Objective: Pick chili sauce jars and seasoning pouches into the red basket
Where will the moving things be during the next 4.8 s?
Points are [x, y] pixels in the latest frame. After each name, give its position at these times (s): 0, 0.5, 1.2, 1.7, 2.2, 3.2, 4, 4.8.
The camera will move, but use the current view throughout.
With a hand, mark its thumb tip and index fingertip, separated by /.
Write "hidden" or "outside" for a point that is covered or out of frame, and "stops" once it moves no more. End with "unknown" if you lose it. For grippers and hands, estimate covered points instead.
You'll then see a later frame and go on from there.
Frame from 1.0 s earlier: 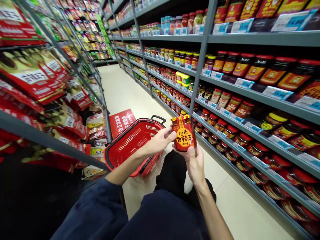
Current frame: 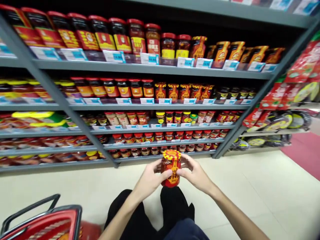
red chili sauce jar with red-yellow checkered lid: [171, 168] [190, 189] [184, 175] [186, 170] [180, 173] hidden [180, 169] [177, 169]
left hand: [173, 170]/[174, 160] [196, 187]/[197, 180] [182, 168]/[183, 169] [183, 165]/[186, 168] [178, 168]/[182, 168] unknown
right hand: [176, 171]/[175, 154] [196, 190]/[195, 174] [188, 194]/[187, 191] [182, 201]/[182, 193] [175, 200]/[175, 197] [175, 193]/[177, 193] [172, 192]/[177, 191] [173, 194]/[175, 194]

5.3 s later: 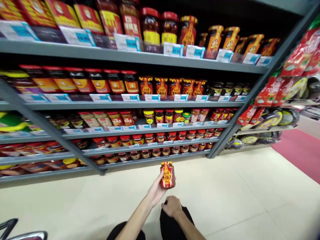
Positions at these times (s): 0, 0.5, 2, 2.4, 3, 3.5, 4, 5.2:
red chili sauce jar with red-yellow checkered lid: [168, 175] [132, 190] [98, 180] [174, 154] [198, 129] [183, 129] [185, 123] [186, 114]
left hand: [165, 171]/[170, 170] [126, 185]/[136, 179] [64, 165]/[110, 164] [168, 138]/[175, 147] [203, 126]/[196, 127] [190, 132]/[182, 125] [192, 125]/[183, 118] [187, 119]/[181, 108]
right hand: [164, 205]/[165, 206] outside/[141, 225] outside [204, 227]/[207, 230] [206, 129]/[196, 122] [192, 122]/[189, 117] [187, 117]/[185, 111] [188, 118]/[185, 109]

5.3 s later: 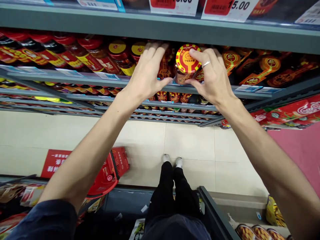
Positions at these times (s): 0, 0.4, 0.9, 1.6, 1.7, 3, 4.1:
left hand: [178, 81]/[171, 47] [176, 74]/[178, 49] [174, 90]/[183, 45] [187, 74]/[186, 43] [193, 77]/[194, 43] [197, 69]/[193, 47] [172, 68]/[170, 60]
right hand: [184, 80]/[187, 49] [188, 78]/[192, 39] [187, 77]/[197, 39] [186, 79]/[191, 46] [192, 72]/[201, 45] [220, 75]/[223, 49] [199, 67]/[198, 59]

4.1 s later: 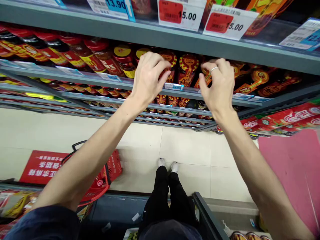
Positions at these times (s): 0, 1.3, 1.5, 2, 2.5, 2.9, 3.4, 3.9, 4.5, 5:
dark sauce jar with orange label and lid: hidden hidden hidden [110, 160] [110, 160] [105, 162] [39, 176] [22, 201] outside outside
left hand: [173, 73]/[171, 66] [166, 100]/[165, 96] [141, 158]/[144, 158] unknown
right hand: [199, 74]/[197, 67] [184, 94]/[184, 93] [174, 146]/[176, 142] [142, 200]/[146, 199] [122, 193]/[128, 193] [121, 186]/[125, 188] [69, 182]/[78, 180] outside/[45, 183] outside/[154, 239] outside

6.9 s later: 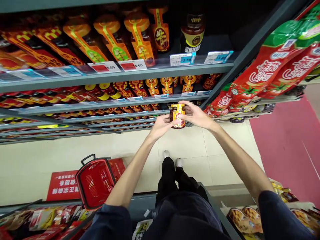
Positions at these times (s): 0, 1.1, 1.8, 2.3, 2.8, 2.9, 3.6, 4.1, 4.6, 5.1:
dark sauce jar with orange label and lid: [178, 116] [181, 105] [185, 87] [182, 86] [179, 83] stops
left hand: [182, 122]/[180, 116] [181, 116]/[178, 103] [171, 90]/[174, 79] [167, 88]/[174, 79] [174, 90]/[173, 79] [178, 90]/[176, 78] [186, 90]/[185, 78] [183, 89]/[182, 76] [166, 93]/[165, 82] [146, 88]/[151, 82]
right hand: [179, 117]/[177, 103] [180, 113]/[181, 94] [180, 96]/[185, 76] [178, 94]/[182, 76] [176, 94]/[179, 77] [181, 90]/[186, 74] [189, 88]/[190, 76] [191, 87]/[192, 76] [188, 93]/[186, 81] [160, 91]/[159, 78]

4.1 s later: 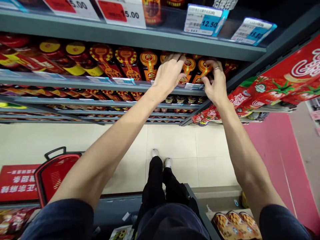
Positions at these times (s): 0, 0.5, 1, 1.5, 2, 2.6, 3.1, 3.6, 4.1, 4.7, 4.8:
left hand: [192, 76]/[192, 59] [169, 78]/[170, 61] [140, 66]/[149, 60] [139, 66]/[146, 64] [94, 63]/[101, 53] [91, 63]/[102, 58] [117, 83]/[119, 68] [136, 104]/[138, 95] [144, 80]/[146, 65] [160, 70]/[158, 59] [169, 72]/[169, 59]
right hand: [201, 76]/[204, 61] [199, 82]/[200, 63] [160, 75]/[160, 56] [148, 76]/[151, 49] [125, 71]/[125, 48] [120, 69]/[123, 47] [149, 77]/[149, 53] [153, 78]/[155, 51] [165, 76]/[170, 52] [185, 75]/[189, 56] [198, 76]/[204, 58]

